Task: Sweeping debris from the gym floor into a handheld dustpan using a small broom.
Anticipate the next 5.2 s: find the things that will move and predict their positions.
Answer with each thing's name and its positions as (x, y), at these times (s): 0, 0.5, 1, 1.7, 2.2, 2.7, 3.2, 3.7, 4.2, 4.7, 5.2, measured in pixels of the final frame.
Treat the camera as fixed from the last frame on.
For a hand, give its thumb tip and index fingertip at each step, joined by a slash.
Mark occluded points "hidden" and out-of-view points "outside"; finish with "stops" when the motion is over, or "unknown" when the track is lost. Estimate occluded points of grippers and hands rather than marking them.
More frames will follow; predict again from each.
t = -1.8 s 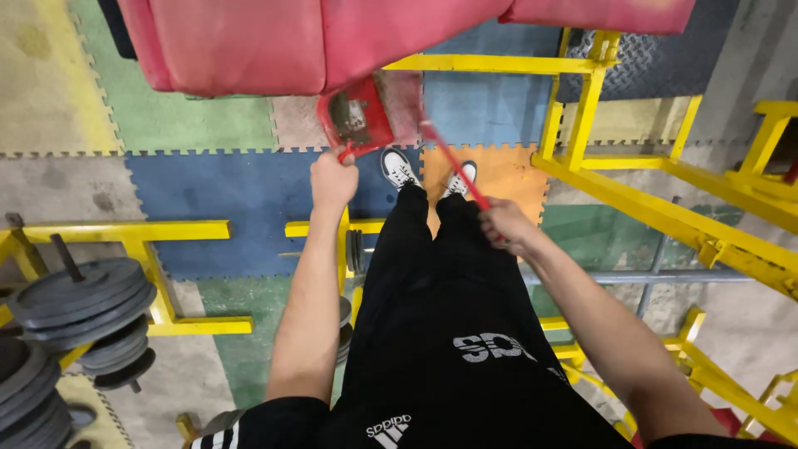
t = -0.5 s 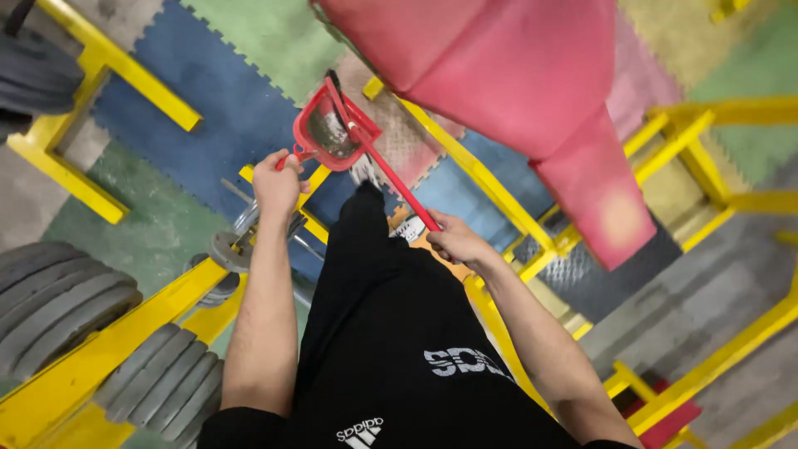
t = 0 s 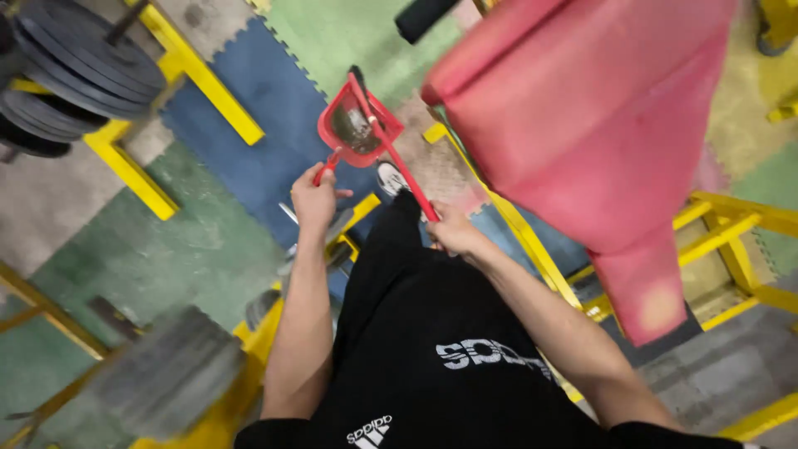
red long-handled dustpan: (358, 126) (276, 20) outside outside outside outside outside outside outside outside outside
small red broom with black bristles: (384, 141) (342, 14) outside outside outside outside outside outside outside outside outside
left hand: (330, 169)/(325, 161) (261, 80)/(262, 70) outside outside outside outside outside outside outside outside outside
right hand: (427, 227)/(420, 212) (372, 111)/(369, 100) outside outside outside outside outside outside outside outside outside

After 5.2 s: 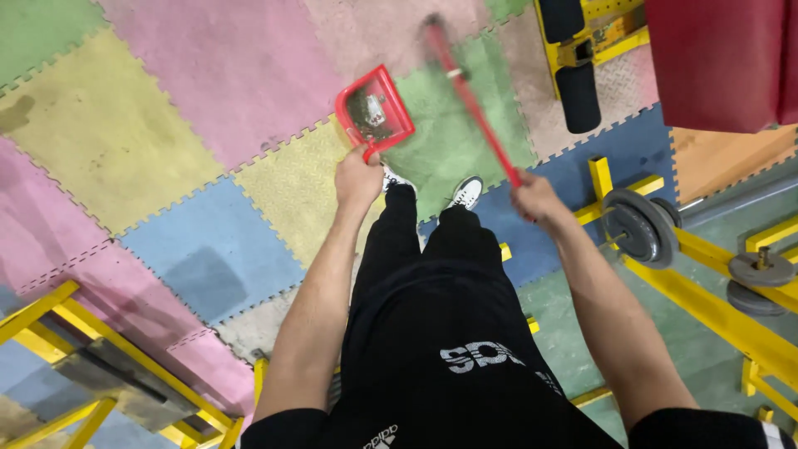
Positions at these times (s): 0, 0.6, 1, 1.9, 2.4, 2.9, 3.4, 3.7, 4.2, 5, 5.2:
red long-handled dustpan: (374, 112) (360, 104) (357, 75) outside outside outside outside outside outside outside outside
small red broom with black bristles: (466, 94) (416, 104) (493, 13) outside outside outside outside outside outside outside outside
left hand: (374, 154)/(372, 146) (377, 149)/(370, 136) (357, 122)/(349, 115) outside outside outside outside outside outside outside outside
right hand: (515, 193)/(507, 169) (497, 201)/(489, 180) (509, 104)/(504, 92) (568, 34)/(553, 10) outside outside outside outside outside outside outside

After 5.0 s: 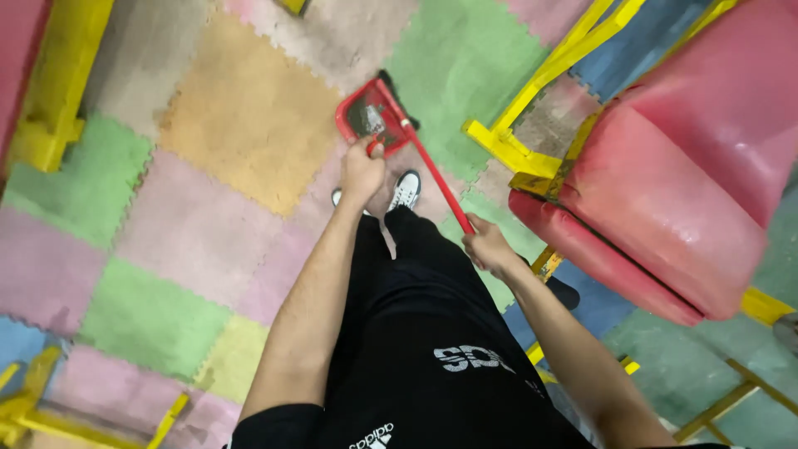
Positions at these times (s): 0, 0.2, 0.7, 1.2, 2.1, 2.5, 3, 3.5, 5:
red long-handled dustpan: (373, 118) (389, 93) outside outside outside outside outside outside outside
small red broom with black bristles: (418, 143) (454, 100) (509, 8) outside outside outside outside outside outside
left hand: (378, 144)/(374, 135) (390, 123)/(384, 114) (359, 56)/(366, 43) outside outside outside outside outside outside
right hand: (465, 240)/(464, 212) (481, 227)/(484, 198) (484, 146)/(501, 126) (489, 114)/(514, 100) (617, 17)/(612, 11) (605, 14)/(595, 1) (542, 23)/(543, 33) outside outside

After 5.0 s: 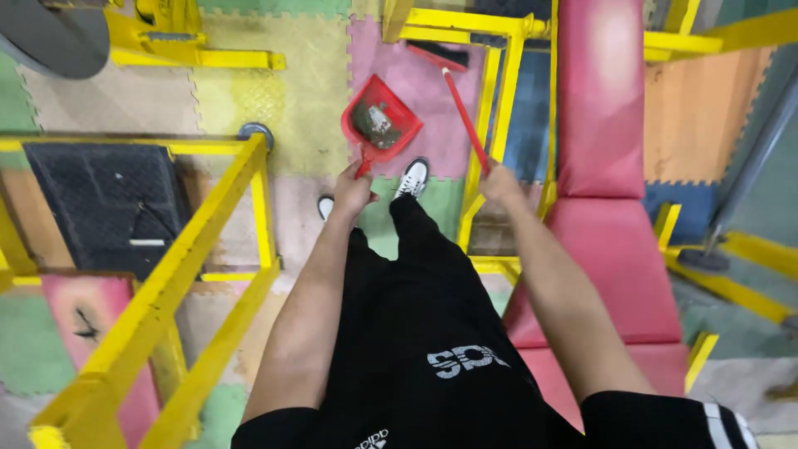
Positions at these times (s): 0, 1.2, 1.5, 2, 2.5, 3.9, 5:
red long-handled dustpan: (380, 120) (359, 139) (318, 168) (281, 182) (216, 204) (211, 204) (236, 126)
small red broom with black bristles: (454, 92) (416, 154) (415, 115) (314, 191) (256, 74) (235, 140) (290, 68)
left hand: (370, 172)/(366, 159) (357, 184)/(356, 176) (330, 210)/(335, 206) (296, 233)/(292, 222) (240, 260)/(239, 247) (234, 244)/(236, 233) (250, 171)/(240, 156)
right hand: (483, 179)/(485, 163) (508, 207)/(490, 188) (466, 188)/(459, 173) (392, 228)/(382, 213) (328, 126)/(329, 115) (322, 195)/(317, 179) (379, 139)/(365, 113)

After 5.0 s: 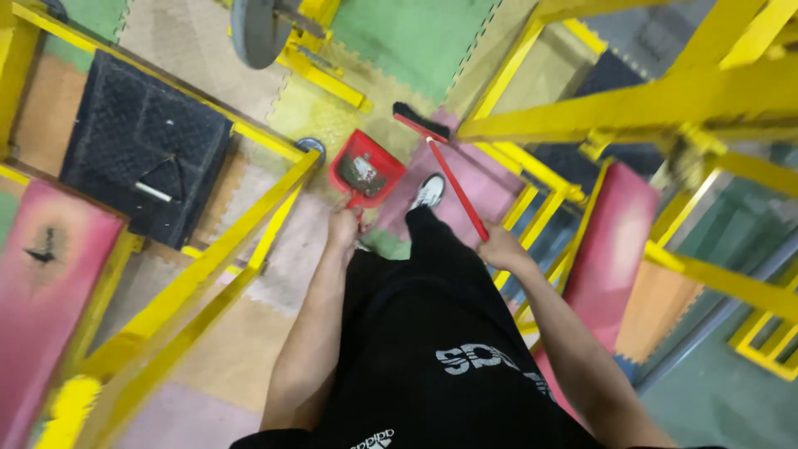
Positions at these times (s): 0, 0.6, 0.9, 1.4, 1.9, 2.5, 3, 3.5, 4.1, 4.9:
red long-handled dustpan: (365, 170) (421, 72) (428, 46) (433, 34) (427, 45) (429, 49) (430, 36) outside outside outside
small red broom with black bristles: (440, 157) (467, 46) outside (453, 61) (491, 32) (485, 11) (462, 51) outside outside outside
left hand: (358, 210)/(350, 191) (404, 137)/(400, 125) (413, 109)/(412, 101) (427, 87)/(428, 83) (424, 103)/(421, 95) (430, 115)/(428, 105) (426, 85)/(423, 73) (413, 20)/(405, 17) outside outside
right hand: (484, 244)/(476, 217) (490, 147)/(497, 122) (507, 77)/(504, 71) (466, 150)/(472, 134) (479, 126)/(484, 122) (491, 115)/(489, 102) (499, 158)/(500, 139) outside outside outside

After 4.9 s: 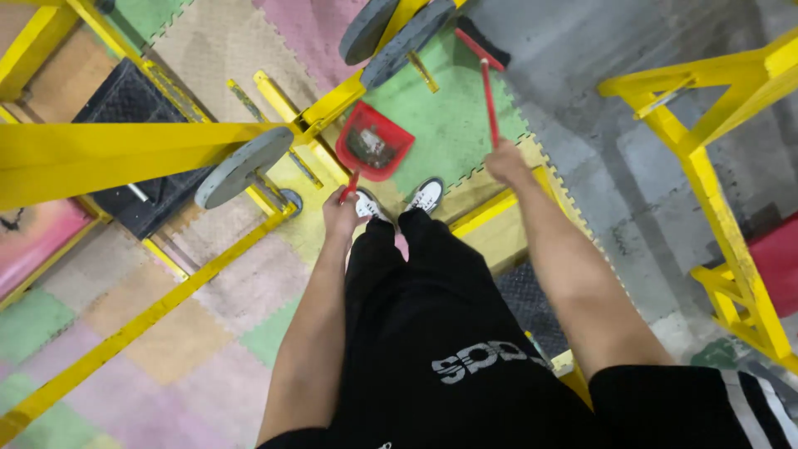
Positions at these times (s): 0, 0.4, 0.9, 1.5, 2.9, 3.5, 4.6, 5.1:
red long-handled dustpan: (373, 143) (359, 141) (360, 153) (369, 159) (565, 3) outside outside outside
small red broom with black bristles: (486, 81) (399, 158) (478, 154) (427, 161) (626, 6) outside outside outside
left hand: (354, 192)/(348, 186) (345, 178)/(344, 172) (345, 193)/(347, 183) (355, 185)/(361, 171) (526, 56)/(523, 48) (536, 23)/(531, 14) (538, 24)/(536, 34) (565, 19)/(560, 25)
right hand: (491, 156)/(493, 145) (451, 221)/(442, 213) (455, 214)/(459, 219) (439, 268)/(448, 240) (626, 102)/(627, 92) (598, 49)/(604, 39) (676, 97)/(668, 83) (607, 96)/(620, 82)

